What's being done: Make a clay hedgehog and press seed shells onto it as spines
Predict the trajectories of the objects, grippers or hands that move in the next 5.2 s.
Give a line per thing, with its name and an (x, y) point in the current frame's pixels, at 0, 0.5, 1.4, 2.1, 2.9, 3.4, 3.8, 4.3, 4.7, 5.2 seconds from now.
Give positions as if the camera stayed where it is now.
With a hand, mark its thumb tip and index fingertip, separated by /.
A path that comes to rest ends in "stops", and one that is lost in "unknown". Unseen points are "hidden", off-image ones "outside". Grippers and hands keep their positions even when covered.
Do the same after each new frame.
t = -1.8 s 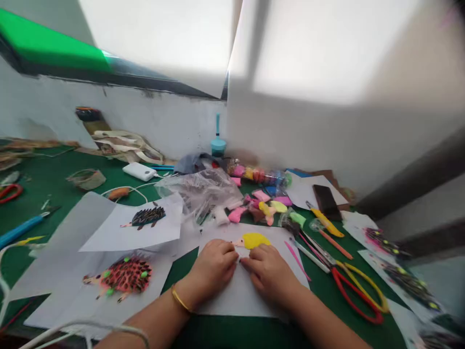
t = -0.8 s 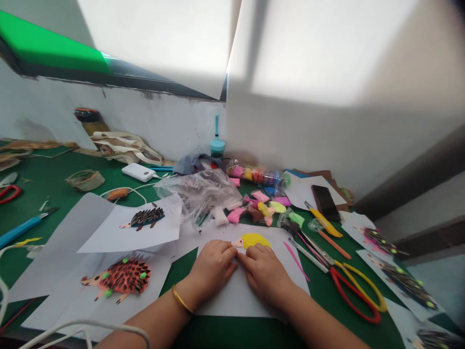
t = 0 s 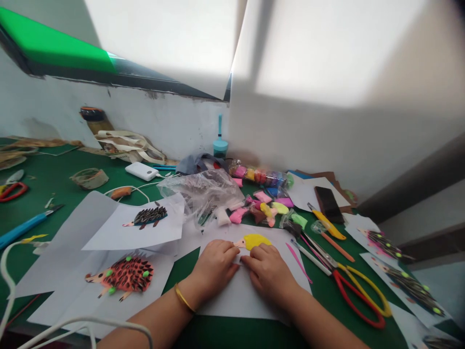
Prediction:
right hand: (250, 267)/(244, 263) (252, 266)/(244, 258) (252, 266)/(241, 255) (250, 266)/(241, 254) (250, 266)/(242, 256) (249, 265)/(242, 256) (250, 265)/(242, 255) (250, 266)/(241, 254) (251, 266)/(242, 254) (259, 262)/(247, 251)

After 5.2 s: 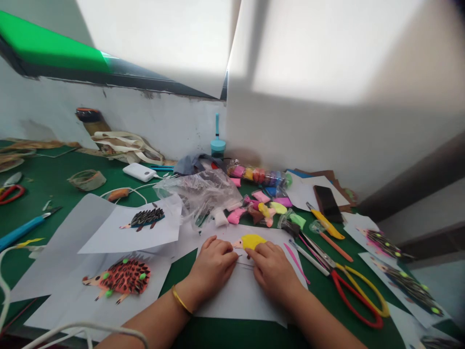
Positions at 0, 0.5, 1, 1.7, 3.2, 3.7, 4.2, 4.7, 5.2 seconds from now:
pink plastic sculpting knife: (296, 263) (296, 263) (296, 263) (296, 263) (295, 257) (255, 267) (256, 267) (257, 269) (259, 271)
tiny dark brown clay piece: hidden (239, 256) (239, 259) hidden (241, 266) (244, 265) stops
right hand: (257, 263)/(245, 252) (273, 263)/(262, 255) (249, 271)/(239, 259) (254, 273)/(243, 263) (307, 262)/(305, 266) (263, 262)/(257, 263) (264, 265)/(258, 266) (265, 266)/(259, 268) (268, 267)/(263, 270)

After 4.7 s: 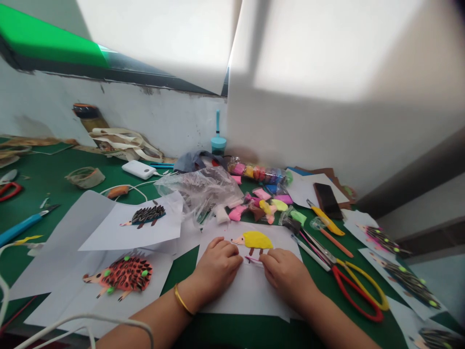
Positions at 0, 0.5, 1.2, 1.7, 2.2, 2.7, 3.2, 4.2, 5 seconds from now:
pink plastic sculpting knife: (262, 264) (265, 265) (273, 259) (274, 257) (272, 260) (272, 260) (272, 259) (273, 256) (257, 275)
right hand: (267, 262)/(261, 264) (270, 263)/(265, 266) (274, 261)/(265, 258) (273, 256)/(269, 255) (271, 255)/(266, 259) (271, 255)/(266, 259) (272, 253)/(266, 257) (275, 257)/(272, 256) (260, 279)/(251, 275)

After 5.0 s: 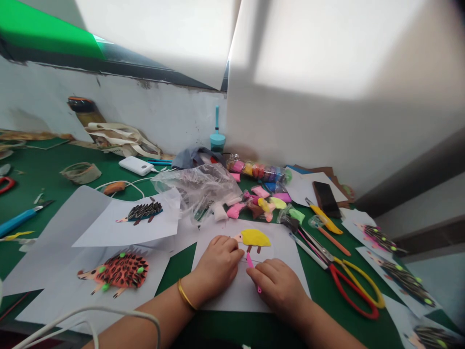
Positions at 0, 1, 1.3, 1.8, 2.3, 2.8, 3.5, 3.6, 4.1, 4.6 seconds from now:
pink plastic sculpting knife: (254, 272) (252, 272) (252, 273) (256, 274) (269, 263) (266, 264) (265, 267) (265, 267) (268, 262) (268, 259)
left hand: (236, 261)/(244, 257) (236, 260)/(245, 257) (238, 259)/(251, 251) (237, 260)/(251, 249) (239, 260)/(250, 254) (242, 262)/(250, 261) stops
right hand: (257, 277)/(248, 273) (255, 275)/(246, 271) (255, 275)/(246, 272) (259, 277)/(249, 275) (273, 266)/(262, 261) (273, 268)/(260, 264) (273, 271)/(260, 267) (273, 272)/(260, 267) (275, 266)/(264, 264) (273, 260)/(264, 261)

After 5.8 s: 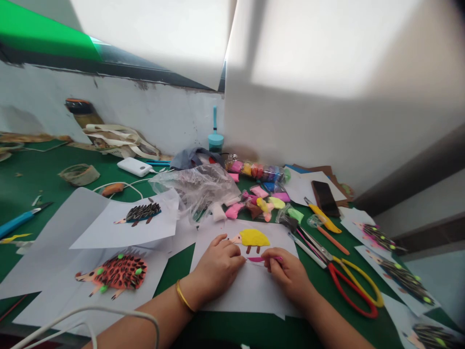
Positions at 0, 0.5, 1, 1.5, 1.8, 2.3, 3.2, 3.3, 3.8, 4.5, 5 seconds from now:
pink plastic sculpting knife: (266, 259) (267, 257) (265, 256) (265, 255) (265, 255) (265, 256) (265, 256) (265, 256) (266, 261) (262, 262) (259, 272)
right hand: (271, 258)/(263, 261) (273, 256)/(265, 257) (271, 256)/(261, 257) (270, 255)/(261, 256) (270, 255)/(260, 256) (270, 257)/(261, 257) (269, 256)/(260, 257) (270, 256)/(260, 257) (271, 261)/(263, 264) (268, 265)/(259, 265) (268, 277)/(254, 274)

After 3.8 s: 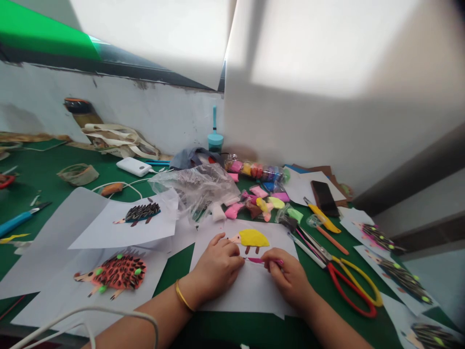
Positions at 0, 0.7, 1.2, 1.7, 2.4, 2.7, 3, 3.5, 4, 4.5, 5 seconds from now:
pink plastic sculpting knife: (266, 261) (262, 262) (258, 272) (262, 267) (264, 264) (262, 265) (262, 265) (262, 265) (267, 262) (263, 262) (270, 257)
right hand: (271, 261)/(263, 264) (267, 265)/(258, 265) (267, 277)/(253, 274) (269, 272)/(256, 268) (271, 268)/(259, 266) (268, 268)/(257, 267) (269, 268)/(258, 266) (269, 267)/(258, 266) (273, 264)/(263, 264) (269, 265)/(259, 266) (277, 257)/(268, 260)

